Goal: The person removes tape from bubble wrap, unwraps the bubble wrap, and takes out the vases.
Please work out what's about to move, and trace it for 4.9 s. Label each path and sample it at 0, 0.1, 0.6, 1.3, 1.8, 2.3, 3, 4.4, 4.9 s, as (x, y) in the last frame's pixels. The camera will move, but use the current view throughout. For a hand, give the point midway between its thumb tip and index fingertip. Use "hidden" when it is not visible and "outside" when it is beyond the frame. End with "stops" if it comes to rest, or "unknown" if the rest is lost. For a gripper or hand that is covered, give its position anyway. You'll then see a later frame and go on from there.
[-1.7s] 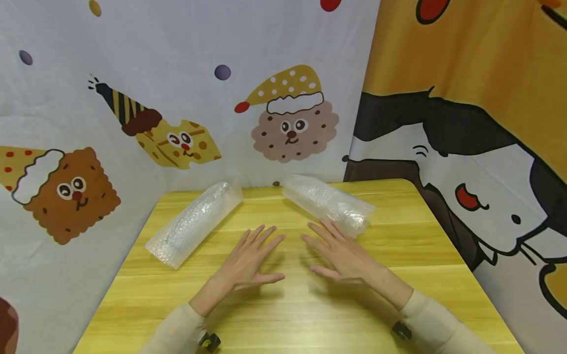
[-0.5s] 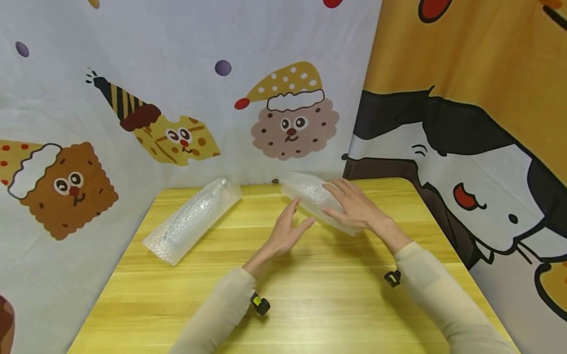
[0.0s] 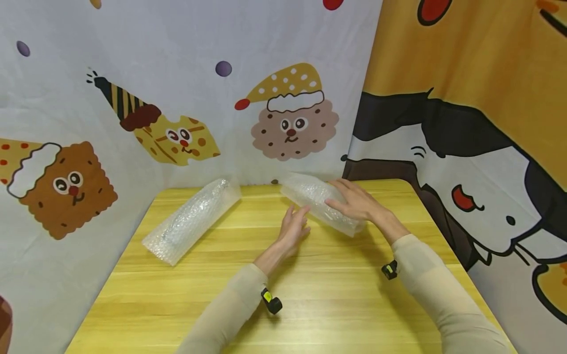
bubble wrap sheet: (322, 204) (323, 204) (323, 204) (320, 208) (314, 214) (309, 225) (302, 241) (282, 246) (278, 244)
clear glass vase: (322, 204) (323, 204) (323, 204) (320, 208) (314, 214) (309, 225) (302, 241) (282, 246) (278, 244)
left hand: (302, 206) (302, 207) (312, 207) (318, 206) (309, 213) (299, 220) (289, 228) (278, 235) (275, 233)
right hand: (329, 191) (329, 191) (329, 192) (327, 201) (320, 209) (312, 219) (307, 235) (290, 249) (287, 247)

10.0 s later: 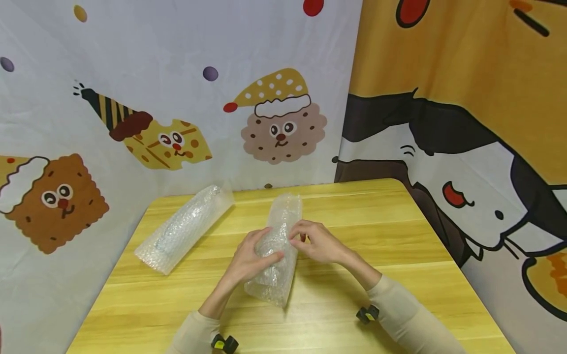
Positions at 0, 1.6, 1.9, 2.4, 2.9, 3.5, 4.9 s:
right hand: (290, 243) (289, 246) (290, 246) (296, 254) (305, 250) (319, 246) (304, 272)

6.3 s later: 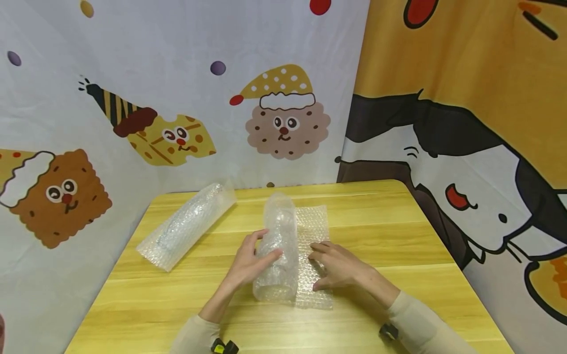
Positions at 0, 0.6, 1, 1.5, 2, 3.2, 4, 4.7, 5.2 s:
bubble wrap sheet: (293, 253) (305, 254) (306, 254) (303, 255) (299, 255) (300, 255) (322, 256) stops
clear glass vase: (277, 250) (289, 251) (289, 251) (285, 252) (281, 252) (280, 252) (299, 254) (296, 253) (293, 253)
left hand: (276, 240) (287, 243) (286, 244) (275, 244) (266, 240) (286, 248) (304, 250) (299, 249) (295, 249)
right hand: (312, 275) (325, 275) (327, 276) (327, 276) (327, 276) (329, 276) (350, 276) (352, 252) (327, 266)

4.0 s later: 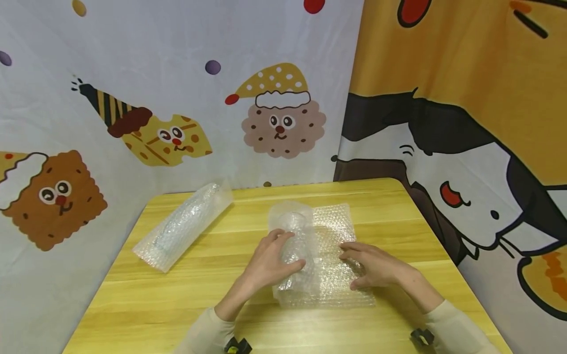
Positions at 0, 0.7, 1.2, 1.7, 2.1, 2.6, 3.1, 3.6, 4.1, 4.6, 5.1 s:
bubble wrap sheet: (319, 255) (318, 254) (316, 254) (313, 255) (313, 255) (310, 256) (307, 256) (307, 256) (307, 256) (319, 256) (324, 257)
clear glass vase: (296, 253) (293, 252) (290, 252) (285, 252) (284, 252) (278, 252) (274, 252) (274, 252) (274, 252) (286, 252) (291, 252)
left hand: (301, 248) (296, 247) (292, 248) (283, 249) (281, 249) (273, 248) (262, 249) (269, 244) (278, 250) (291, 252) (293, 252)
right hand: (347, 274) (349, 250) (324, 264) (325, 268) (325, 267) (325, 267) (325, 268) (326, 268) (325, 268) (336, 268) (343, 268)

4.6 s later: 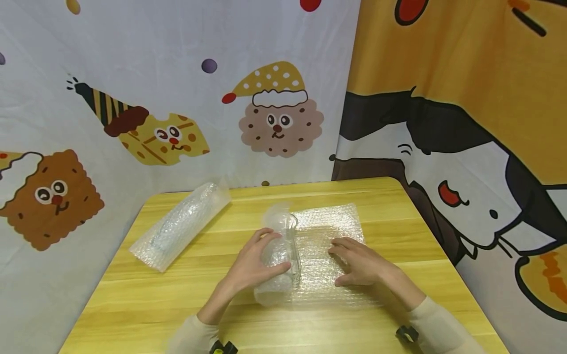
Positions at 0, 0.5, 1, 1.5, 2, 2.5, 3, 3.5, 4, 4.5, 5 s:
bubble wrap sheet: (316, 256) (321, 257) (316, 256) (308, 257) (302, 259) stops
left hand: (288, 251) (290, 252) (271, 250) (248, 248) (235, 256) (236, 264) (248, 272) stops

